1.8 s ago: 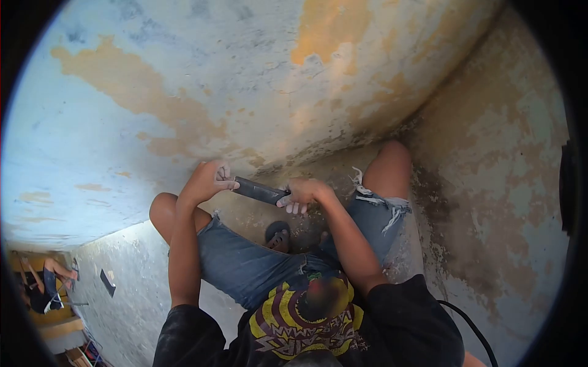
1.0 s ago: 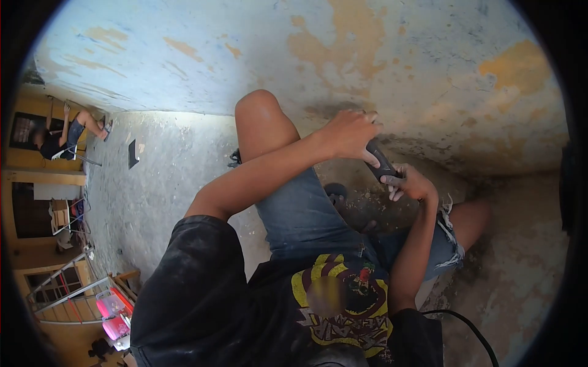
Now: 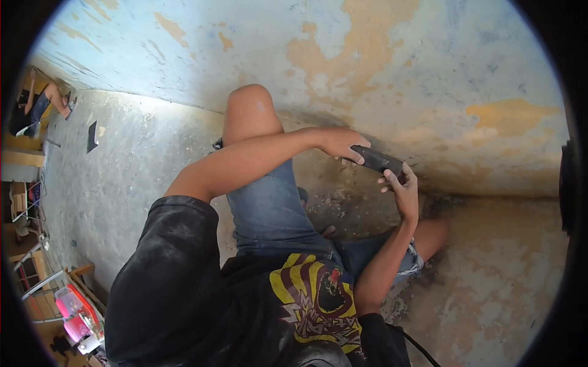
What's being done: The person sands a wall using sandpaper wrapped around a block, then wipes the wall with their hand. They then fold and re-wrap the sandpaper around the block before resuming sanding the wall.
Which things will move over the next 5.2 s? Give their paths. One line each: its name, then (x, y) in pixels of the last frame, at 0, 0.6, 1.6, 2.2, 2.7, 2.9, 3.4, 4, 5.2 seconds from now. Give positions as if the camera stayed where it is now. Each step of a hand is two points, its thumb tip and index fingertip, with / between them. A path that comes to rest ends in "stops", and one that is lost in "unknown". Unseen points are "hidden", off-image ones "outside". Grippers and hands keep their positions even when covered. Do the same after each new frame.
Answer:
dark rolled sandpaper block: (379, 162) (361, 130) (355, 133) (353, 135) (353, 141) (350, 137) (350, 137) (349, 131) (349, 132)
left hand: (362, 164)/(360, 157) (309, 37)/(285, 6) (307, 57)/(275, 15) (313, 52)/(274, 10) (312, 51)/(272, 11) (311, 50)/(267, 12) (315, 55)/(267, 15) (314, 54)/(269, 12) (138, 61)/(133, 15)
right hand: (385, 169)/(386, 164) (371, 137)/(380, 128) (368, 138)/(378, 127) (363, 141)/(371, 129) (358, 142)/(365, 133) (359, 141)/(366, 131) stops

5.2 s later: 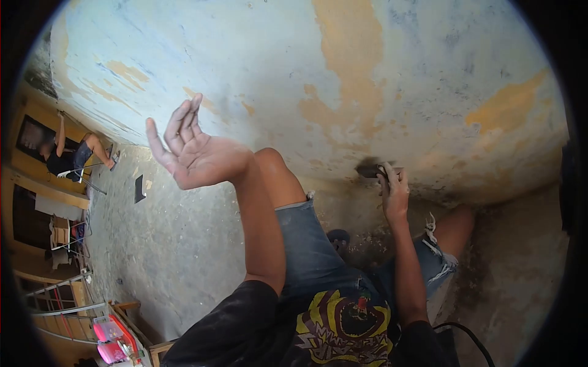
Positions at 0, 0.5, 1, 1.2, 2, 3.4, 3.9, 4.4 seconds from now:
dark rolled sandpaper block: (370, 170) (372, 166) (372, 173) (371, 195) (391, 267) (376, 223) (393, 243) hidden
left hand: (181, 143)/(168, 105) (150, 135)/(201, 81) (307, 112)/(322, 117) (357, 168)/(354, 165) (370, 242)/(370, 239) (378, 236)/(381, 226) (400, 271)/(409, 239) unknown
right hand: (379, 175)/(383, 162) (379, 171)/(383, 157) (379, 178)/(380, 165) (378, 192)/(378, 179) (405, 276)/(412, 268) (396, 263)/(391, 241) (413, 286)/(410, 262) unknown

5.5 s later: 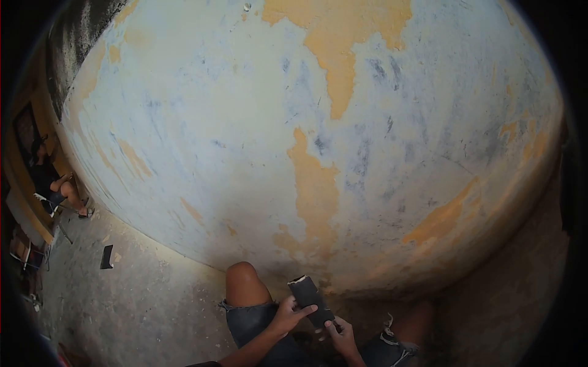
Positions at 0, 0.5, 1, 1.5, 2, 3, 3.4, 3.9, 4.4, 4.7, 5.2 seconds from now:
dark rolled sandpaper block: (311, 302) (314, 309) (317, 308) (312, 307) (299, 312) (313, 309) (315, 307) (317, 306) stops
left hand: (315, 307)/(313, 297) (319, 314)/(314, 308) (312, 314)/(315, 307) (303, 305)/(302, 301) (298, 303)/(305, 308) (308, 309)/(324, 299) (301, 314)/(322, 294) (313, 308)/(315, 305) stops
right hand: (325, 323)/(321, 320) (319, 324)/(317, 317) (325, 327)/(318, 324) (328, 320)/(323, 319) (313, 331)/(318, 314) (328, 324)/(328, 312) (335, 315)/(330, 309) (336, 320)/(337, 305) (329, 328)/(335, 306) (327, 323)/(337, 307) (326, 322)/(337, 306)

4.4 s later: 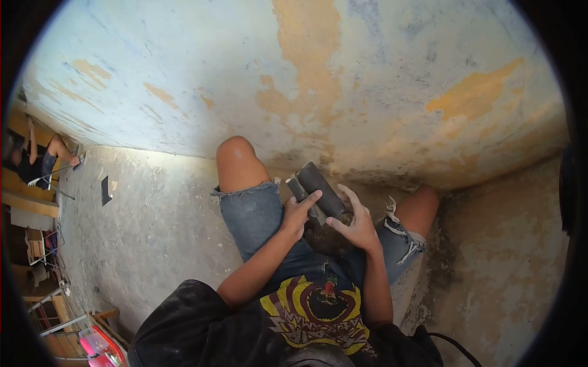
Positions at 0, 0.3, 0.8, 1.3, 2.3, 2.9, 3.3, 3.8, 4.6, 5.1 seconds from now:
dark rolled sandpaper block: (320, 193) (324, 191) (323, 191) (329, 192) (336, 200) (338, 205) (337, 206) (352, 203) hidden (535, 218)
left hand: (318, 192)/(316, 192) (318, 192)/(318, 194) (318, 193)/(316, 193) (310, 188)/(315, 188) (323, 180)/(328, 170) (318, 191)/(321, 182) (313, 205)/(321, 192) (336, 192)/(360, 184) unknown
right hand: (333, 217)/(341, 189) (331, 211)/(342, 190) (330, 209)/(342, 189) (347, 197)/(355, 186) (351, 203)/(359, 188) (354, 208)/(360, 197) (354, 223)/(355, 203) (383, 213)/(363, 204) (553, 182)/(536, 146) (519, 246)/(514, 224)

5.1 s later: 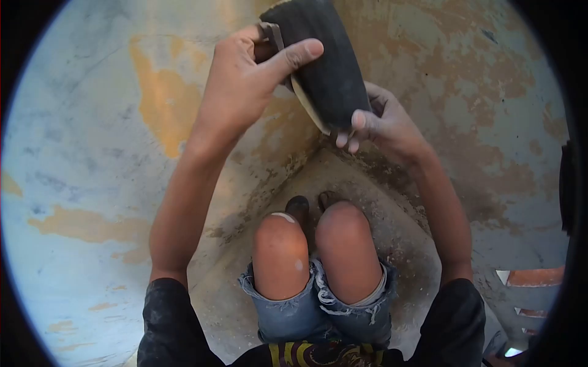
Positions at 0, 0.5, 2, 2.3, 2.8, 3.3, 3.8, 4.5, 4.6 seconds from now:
dark rolled sandpaper block: (323, 66) (330, 178) (320, 182) (316, 187) (304, 180) (342, 132) (378, 3) (250, 159) (265, 145)
left hand: (320, 58)/(314, 51) (326, 179)/(322, 172) (314, 188)/(314, 180) (314, 191)/(313, 183) (303, 184)/(296, 186) (288, 166)/(280, 149) (177, 82)/(185, 67) (225, 145)/(206, 104) (219, 132)/(191, 91)
right hand: (347, 112)/(330, 101) (337, 185)/(333, 184) (327, 195)/(328, 180) (325, 194)/(321, 177) (311, 188)/(314, 180) (348, 157)/(349, 138) (354, 44)/(361, 21) (253, 169)/(244, 166) (253, 166)/(244, 164)

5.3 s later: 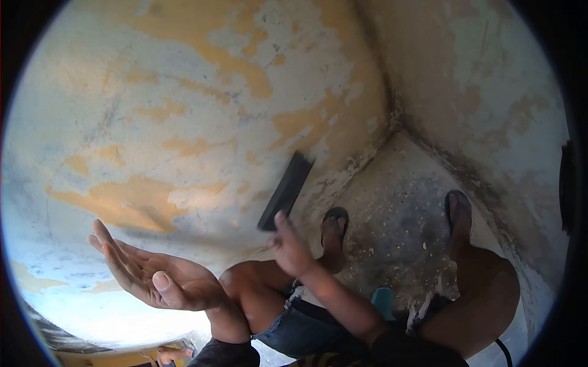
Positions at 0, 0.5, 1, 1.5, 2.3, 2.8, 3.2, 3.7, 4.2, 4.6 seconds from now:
dark rolled sandpaper block: (287, 191) (317, 159) (293, 184) (307, 165) (213, 292) (202, 292) (253, 267) (238, 251) (253, 304) (313, 258)
left hand: (154, 274)/(95, 237) (162, 249)/(115, 204) (162, 244)/(111, 206) (162, 261)/(105, 222) (150, 310)/(151, 234) (133, 300)/(121, 281) (182, 303)/(169, 245) (196, 269)/(176, 233) (246, 298)/(225, 258) (264, 283)/(241, 240)
right hand: (279, 212)/(275, 207) (300, 192)/(294, 194) (294, 194)/(284, 198) (300, 189)/(291, 188) (252, 301)/(256, 282) (265, 286)/(263, 268) (320, 272)/(332, 238) (320, 281)/(302, 219) (453, 240)/(394, 168) (435, 237)/(373, 171)

